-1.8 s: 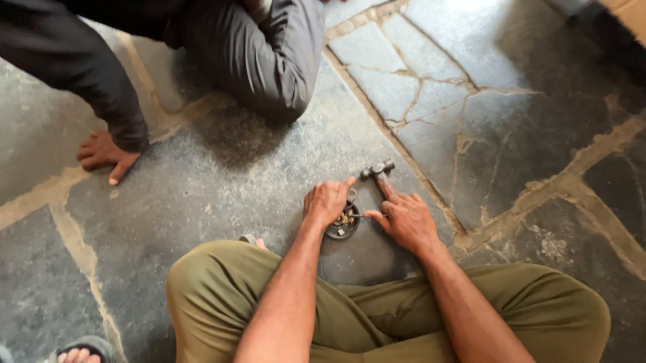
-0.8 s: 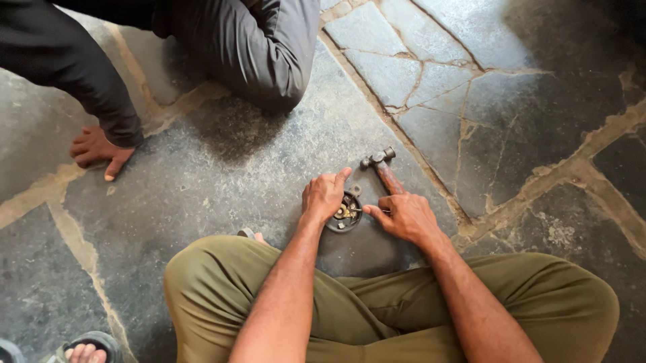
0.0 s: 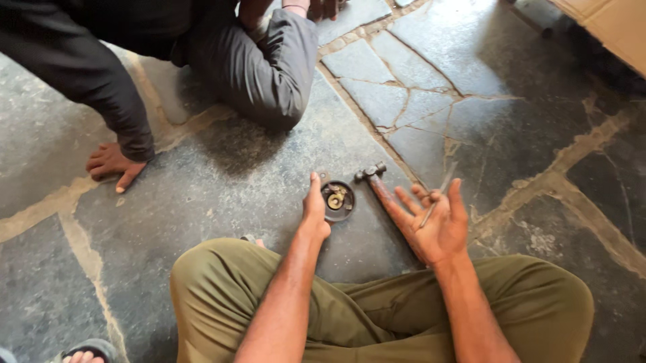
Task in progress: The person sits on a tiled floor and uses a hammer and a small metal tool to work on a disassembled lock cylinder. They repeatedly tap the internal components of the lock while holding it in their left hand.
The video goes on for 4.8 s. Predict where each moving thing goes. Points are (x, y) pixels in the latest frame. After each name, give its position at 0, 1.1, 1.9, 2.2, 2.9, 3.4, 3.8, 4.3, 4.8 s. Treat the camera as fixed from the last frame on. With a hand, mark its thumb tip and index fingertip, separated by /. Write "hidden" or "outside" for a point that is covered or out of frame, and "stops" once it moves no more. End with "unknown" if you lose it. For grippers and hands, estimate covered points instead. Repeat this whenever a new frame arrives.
round black lock housing with brass internals: (336, 201) (342, 200) (341, 210) (334, 212) (345, 205) (343, 209) (341, 207) (344, 211) (345, 214)
thin metal punch tool: (436, 199) (364, 203) (361, 216) (355, 219) (361, 212) (361, 216) (356, 214) (359, 222) (376, 207)
left hand: (313, 173)/(333, 180) (320, 177)/(341, 179) (335, 180)/(341, 193) (336, 182)/(340, 194) (333, 177)/(349, 186) (338, 177)/(338, 202) (337, 177)/(343, 195) (340, 178)/(334, 199) (351, 190)/(343, 195)
right hand: (457, 180)/(434, 200) (374, 216)/(375, 212) (370, 220)/(371, 220) (365, 225)/(365, 225) (369, 216)/(366, 229) (364, 222)/(374, 228) (363, 219)/(370, 231) (365, 231)/(368, 226) (385, 215)/(383, 207)

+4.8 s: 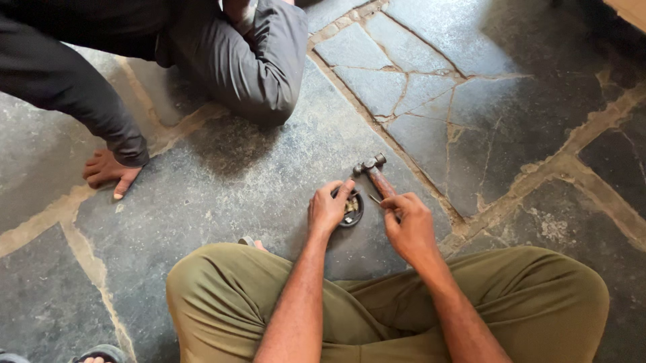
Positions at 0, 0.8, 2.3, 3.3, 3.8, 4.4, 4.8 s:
ball-peen hammer with wooden handle: (389, 193) (389, 193) (407, 183) (390, 216) (383, 221) (412, 206) (415, 205)
thin metal punch tool: (378, 201) (365, 205) (334, 182) (354, 192) stops
left hand: (351, 184)/(344, 189) (331, 206)/(328, 186) (342, 187)/(347, 186) (355, 198)/(357, 191) (355, 199)/(353, 193) (353, 200)/(358, 193) (352, 199)/(353, 196)
right hand: (387, 208)/(384, 200) (372, 207)/(374, 190) (400, 185)/(408, 174) (379, 226)/(391, 183) (379, 235)/(387, 187) (402, 225)/(424, 181) (401, 223)/(423, 179)

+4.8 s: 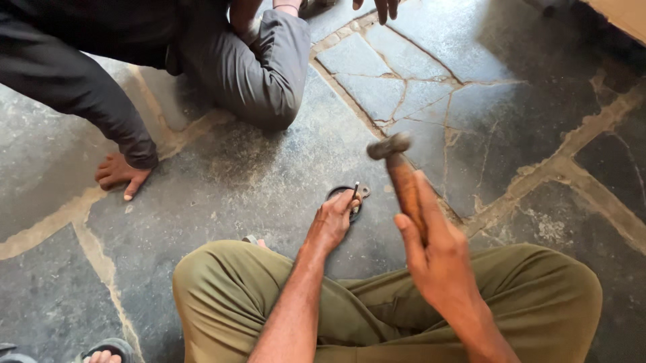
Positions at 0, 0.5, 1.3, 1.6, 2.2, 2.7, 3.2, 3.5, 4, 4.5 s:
ball-peen hammer with wooden handle: (409, 200) (396, 165) (375, 184) (384, 200) stops
round black lock housing with brass internals: (344, 203) (344, 203) (349, 207) (342, 213) (333, 205) (319, 206) (312, 205) (316, 205) (328, 204) (311, 194)
thin metal punch tool: (355, 193) (354, 192) hidden hidden (353, 212) (332, 224) (322, 231) (327, 229) (330, 227) (334, 226)
left hand: (353, 201)/(354, 198) (354, 201)/(355, 196) (355, 218)/(356, 198) (337, 203)/(334, 193) (320, 181)/(344, 181) (303, 181)/(317, 186) (292, 184)/(305, 185) (299, 179)/(313, 181) (308, 183)/(323, 185) (281, 170)/(306, 163)
right hand: (398, 220)/(418, 177) (390, 186)/(402, 153) (374, 212)/(367, 200) (371, 220)/(371, 223) (366, 214)/(375, 215) (342, 233)/(350, 234) (329, 256)/(334, 240) (336, 250)/(339, 236) (348, 264)/(344, 231) (351, 278)/(348, 239)

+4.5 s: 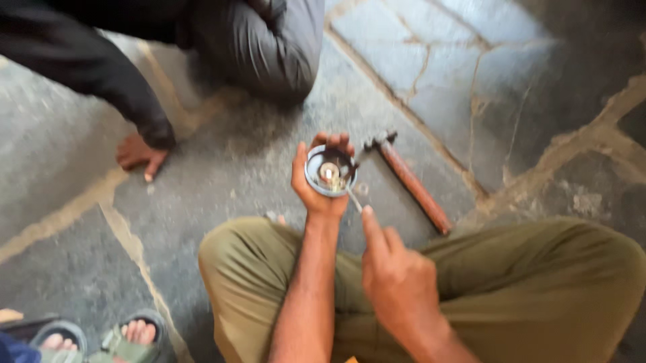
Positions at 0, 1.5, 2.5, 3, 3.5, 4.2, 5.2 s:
round black lock housing with brass internals: (330, 170) (339, 183) (330, 184) (329, 181) (333, 186) (357, 185) (354, 187)
thin metal punch tool: (355, 202) (350, 204) (344, 201) (384, 183) (348, 209) (361, 205) (363, 209)
left hand: (299, 146)/(324, 138) (306, 150)/(332, 160) (281, 167)/(323, 165) (280, 155)/(320, 154) (277, 153)/(324, 156) (316, 151)/(365, 156) (331, 166)/(350, 165)
right hand: (373, 254)/(370, 215) (362, 248)/(360, 207) (358, 248)/(355, 211) (394, 231)/(394, 196) (366, 249)/(358, 216) (372, 237)/(364, 206) (373, 239)/(374, 208)

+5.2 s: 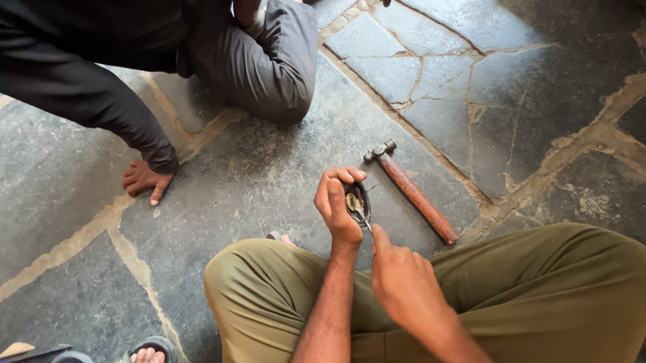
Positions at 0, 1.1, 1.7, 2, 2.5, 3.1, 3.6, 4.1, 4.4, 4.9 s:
left hand: (332, 182)/(350, 180) (294, 192)/(334, 183) (344, 191)/(361, 193) (344, 189)/(356, 198) (306, 185)/(330, 198) (337, 177)/(361, 180) (335, 189)/(360, 171) (365, 194)/(371, 174) (350, 195)/(358, 175) (337, 191)/(359, 175)
right hand: (378, 253)/(377, 222) (382, 252)/(372, 224) (389, 247)/(378, 225) (388, 248)/(381, 227) (372, 247)/(368, 221) (380, 240)/(375, 262) (376, 249)/(363, 263) (381, 243)/(366, 259) (368, 242)/(361, 261) (367, 246)/(358, 265)

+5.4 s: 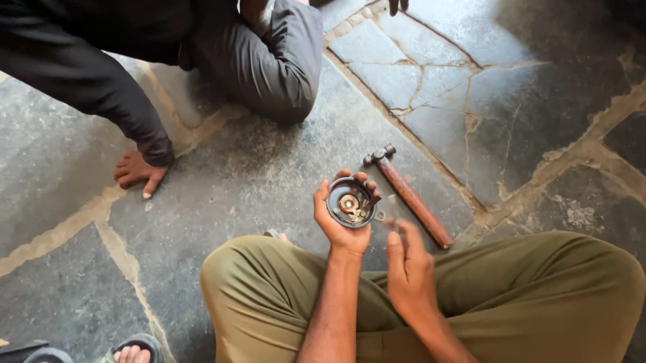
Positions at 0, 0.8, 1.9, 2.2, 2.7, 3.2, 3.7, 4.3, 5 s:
round black lock housing with brass internals: (350, 203) (358, 204) (364, 205) (352, 202) (356, 211) (341, 210) (341, 204) (354, 211) (341, 204)
thin metal punch tool: (389, 224) (365, 227) (370, 224) (363, 230) (367, 235) (354, 231) (379, 233) (370, 233) (401, 206)
left hand: (324, 185)/(348, 175) (326, 179)/(361, 175) (343, 179)/(366, 180) (324, 181)/(348, 175) (341, 188)/(353, 183) (309, 203)/(339, 191) (291, 193)/(333, 180) (323, 192)/(350, 189) (297, 187)/(327, 179)
right hand: (394, 237)/(388, 228) (379, 253)/(373, 230) (369, 237)/(368, 216) (375, 248)/(368, 226) (373, 245)/(369, 227) (366, 243)/(366, 230) (381, 243)/(378, 219) (378, 243)/(372, 228) (402, 226)/(404, 212)

